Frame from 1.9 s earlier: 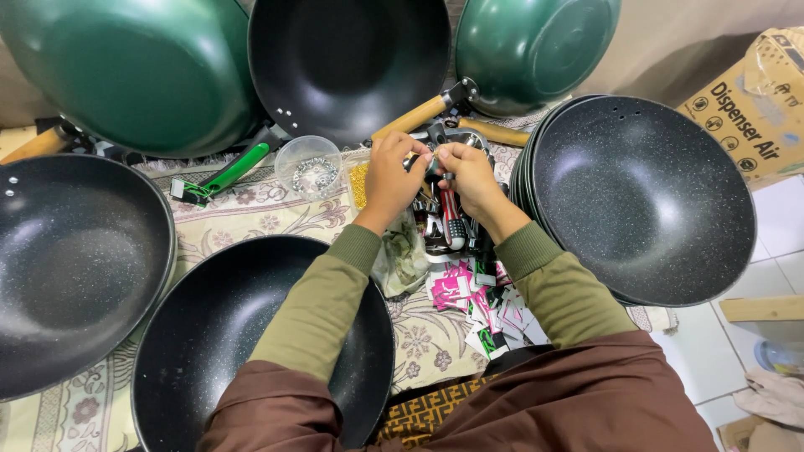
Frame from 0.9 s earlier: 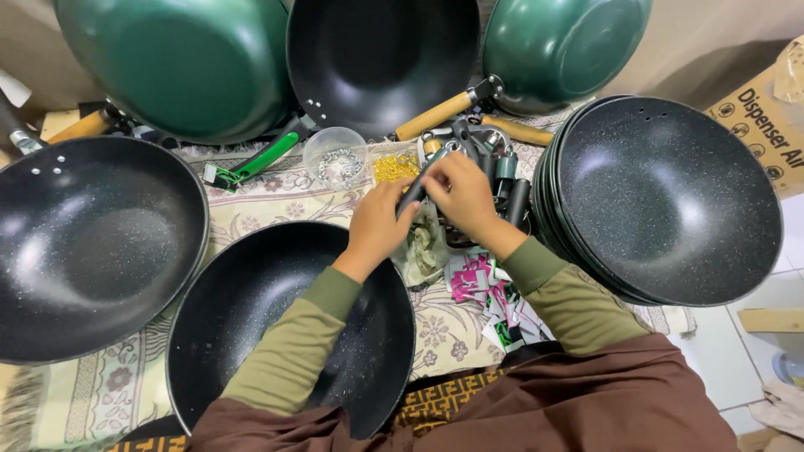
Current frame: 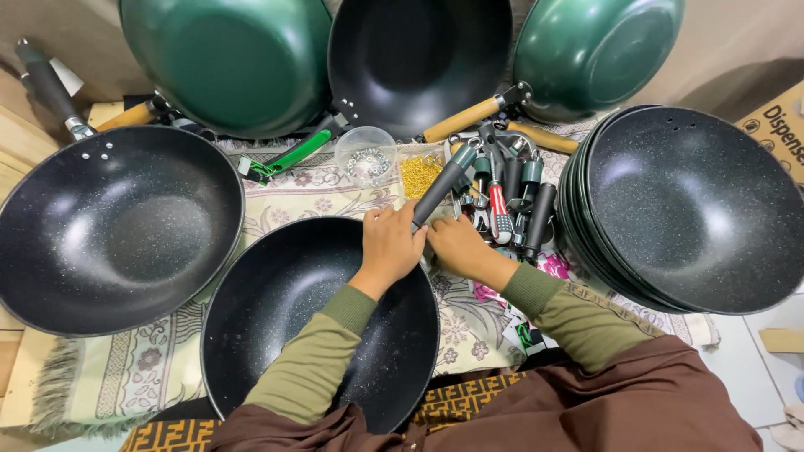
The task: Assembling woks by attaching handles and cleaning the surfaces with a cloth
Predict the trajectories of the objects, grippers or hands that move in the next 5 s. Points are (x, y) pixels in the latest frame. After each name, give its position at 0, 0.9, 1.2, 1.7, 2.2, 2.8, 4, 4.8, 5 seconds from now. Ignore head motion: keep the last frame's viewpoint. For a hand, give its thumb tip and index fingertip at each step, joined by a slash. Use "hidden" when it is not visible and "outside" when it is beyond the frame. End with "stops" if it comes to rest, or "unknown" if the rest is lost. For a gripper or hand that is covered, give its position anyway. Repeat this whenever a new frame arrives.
black speckled wok with green exterior and grey handle: (317, 326) (319, 325) (318, 325) (319, 327) (318, 326) (320, 326) (320, 326) (322, 321) (333, 307)
pale green cleaning cloth: (433, 249) (466, 172) (424, 198) (417, 192) (436, 164) (443, 167) (439, 174) (422, 204) (426, 188)
left hand: (425, 229)/(416, 204) (424, 229)/(416, 204) (419, 236)/(415, 214) (420, 234)/(412, 222) (424, 230)/(415, 206) (426, 231)/(417, 206) (427, 233)/(409, 227) (429, 228)/(412, 225) (425, 210)/(405, 194)
right hand: (435, 248)/(434, 238) (479, 168)/(470, 143) (431, 203)/(429, 182) (430, 192)/(413, 187) (440, 184)/(437, 164) (447, 181)/(442, 158) (447, 194)/(433, 172) (440, 206)/(418, 194) (445, 192)/(424, 181)

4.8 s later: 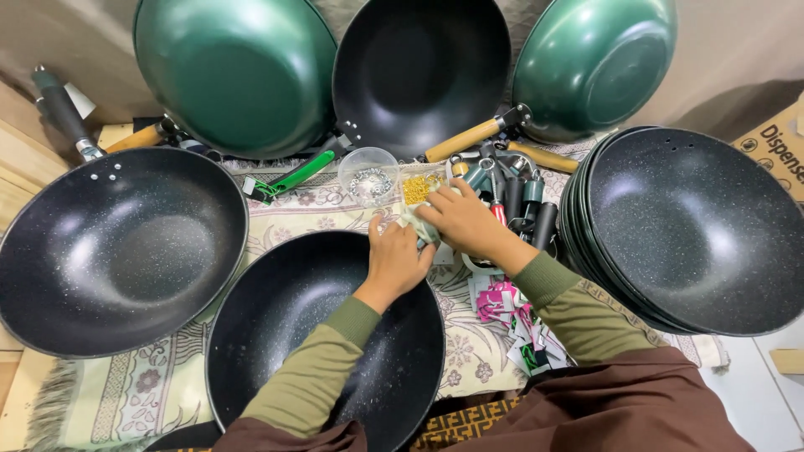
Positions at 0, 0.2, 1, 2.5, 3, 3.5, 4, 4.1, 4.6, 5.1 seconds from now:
black speckled wok with green exterior and grey handle: (324, 339) (336, 325) (358, 310) stops
pale green cleaning cloth: (425, 221) (428, 205) (420, 216) (340, 306) (390, 299) (387, 248) (309, 267) (312, 277) (361, 327) (328, 277)
left hand: (431, 245)/(414, 243) (427, 228)/(408, 212) (309, 244)/(314, 209) (329, 262)/(346, 226) (375, 337)/(378, 312) (370, 286)/(381, 257) (317, 304)/(313, 293) (322, 318)/(324, 315) (384, 326)/(379, 317) (333, 272)/(307, 265)
right hand: (442, 224)/(421, 212) (448, 209)/(427, 199) (436, 239)/(413, 221) (375, 298)/(346, 295) (414, 222)/(412, 211) stops

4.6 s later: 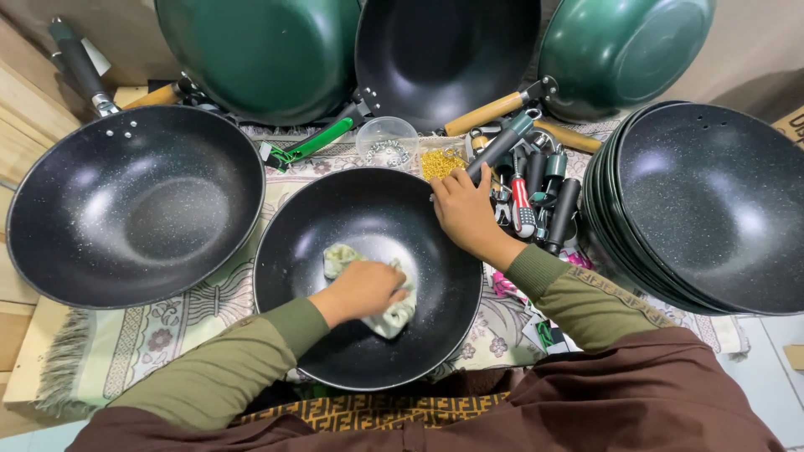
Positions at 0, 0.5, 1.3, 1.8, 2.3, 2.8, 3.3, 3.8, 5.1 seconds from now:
black speckled wok with green exterior and grey handle: (368, 279) (368, 277) (368, 278) (368, 277) (367, 277) (367, 275) (375, 260) stops
pale green cleaning cloth: (377, 295) (343, 247) (388, 225) (384, 267) (373, 236) (311, 210) (315, 200) (373, 319) (407, 233)
left hand: (401, 295)/(394, 287) (348, 242)/(322, 234) (376, 255)/(393, 233) (366, 281)/(379, 268) (366, 254)/(371, 241) (305, 219)/(308, 221) (297, 215)/(301, 217) (369, 322)/(368, 306) (322, 220)/(324, 188)
right hand: (434, 196)/(435, 185) (435, 195)/(435, 184) (435, 196)/(436, 185) (436, 197)/(437, 186) (436, 198)/(437, 186) (435, 196)/(437, 184) (437, 184)/(441, 174) (436, 184)/(441, 172) (424, 245)/(414, 238)

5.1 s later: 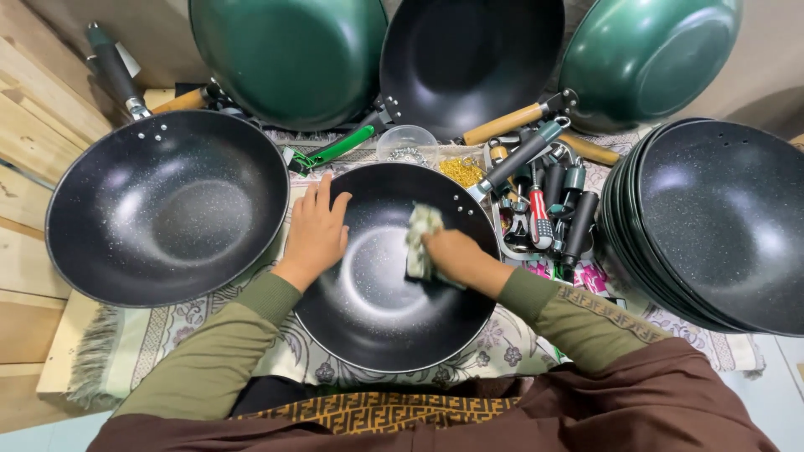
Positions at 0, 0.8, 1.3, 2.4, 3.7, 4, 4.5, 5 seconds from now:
pale green cleaning cloth: (423, 241) (345, 301) (422, 235) (380, 195) (355, 304) (434, 317) (406, 229) (347, 234)
left hand: (342, 228)/(346, 197) (344, 214)/(345, 194) (345, 218)/(347, 199) (330, 219)/(346, 191) (352, 204)/(343, 181) (356, 206)/(344, 183) (356, 206)/(343, 182) (347, 205)/(344, 179)
right hand: (440, 253)/(431, 246) (343, 298)/(322, 280) (428, 244)/(416, 233) (389, 208)/(385, 201) (343, 301)/(333, 275) (431, 317)/(415, 299) (408, 196)/(406, 190) (329, 267)/(328, 242)

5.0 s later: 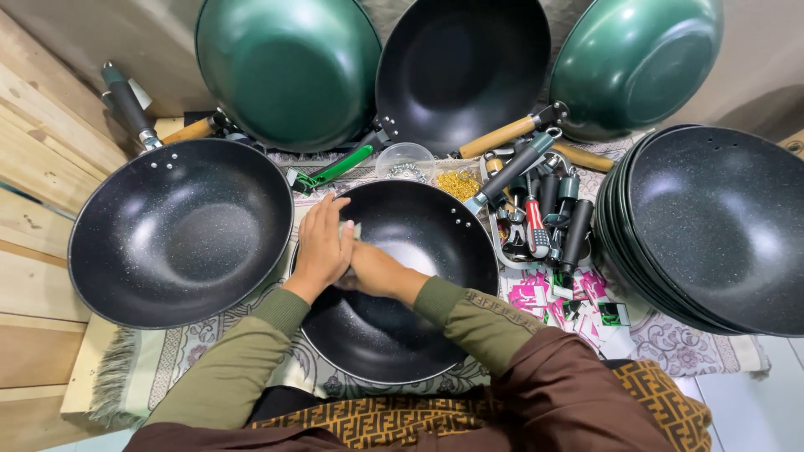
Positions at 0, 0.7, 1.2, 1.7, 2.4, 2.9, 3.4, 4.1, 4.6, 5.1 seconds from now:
pale green cleaning cloth: (350, 251) (445, 250) (377, 211) (331, 320) (438, 220) (462, 216) (514, 176) (524, 172) (534, 146) (549, 144)
left hand: (349, 224)/(346, 200) (351, 225)/(349, 202) (350, 221)/(343, 196) (343, 207)/(337, 189) (363, 229)/(352, 203) (364, 231)/(352, 203) (366, 231)/(353, 204) (365, 236)/(354, 211) (478, 282)/(451, 226) (497, 307)/(478, 243)
right hand: (334, 284)/(332, 260) (454, 254)/(454, 252) (391, 230)/(377, 210) (343, 359)/(324, 321) (451, 236)/(442, 226) (472, 218)/(458, 199) (519, 169)/(528, 148) (520, 150)/(529, 146) (531, 121)/(543, 114) (551, 115)/(563, 105)

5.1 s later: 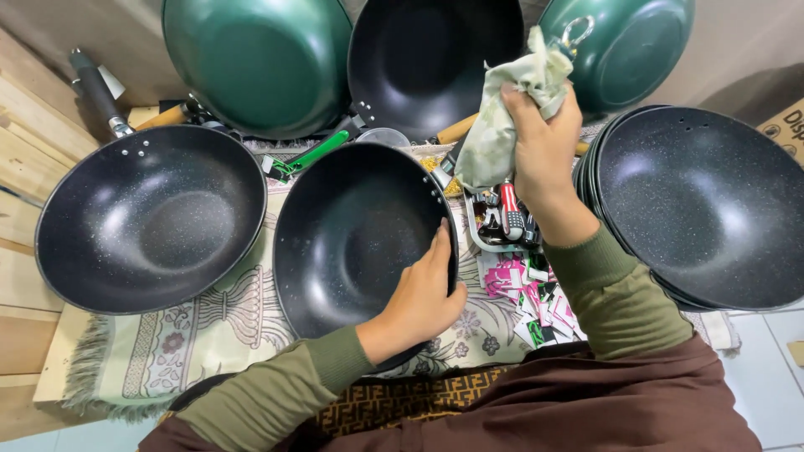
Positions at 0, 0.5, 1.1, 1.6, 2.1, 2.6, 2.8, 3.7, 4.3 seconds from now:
black speckled wok with green exterior and grey handle: (364, 257) (364, 242) (370, 222) (363, 220) (366, 223) (354, 220) (360, 217) (363, 230) (363, 231)
pale green cleaning cloth: (509, 116) (523, 98) (528, 81) (429, 121) (431, 113) (424, 117) (439, 108) (413, 143) (408, 143)
left hand: (461, 281)/(444, 219) (430, 246)/(421, 266) (364, 184)/(371, 201) (340, 163)/(339, 190) (345, 168)/(342, 206) (325, 159)/(320, 208) (326, 159)/(321, 210) (337, 167)/(335, 222) (336, 166)/(342, 223)
right hand: (508, 86)/(522, 76) (510, 81)/(520, 54) (535, 60)/(565, 28) (407, 134)/(417, 84) (414, 106)/(411, 91) (414, 117)/(411, 103) (427, 106)/(423, 109) (392, 146)/(392, 125) (390, 153)/(392, 127)

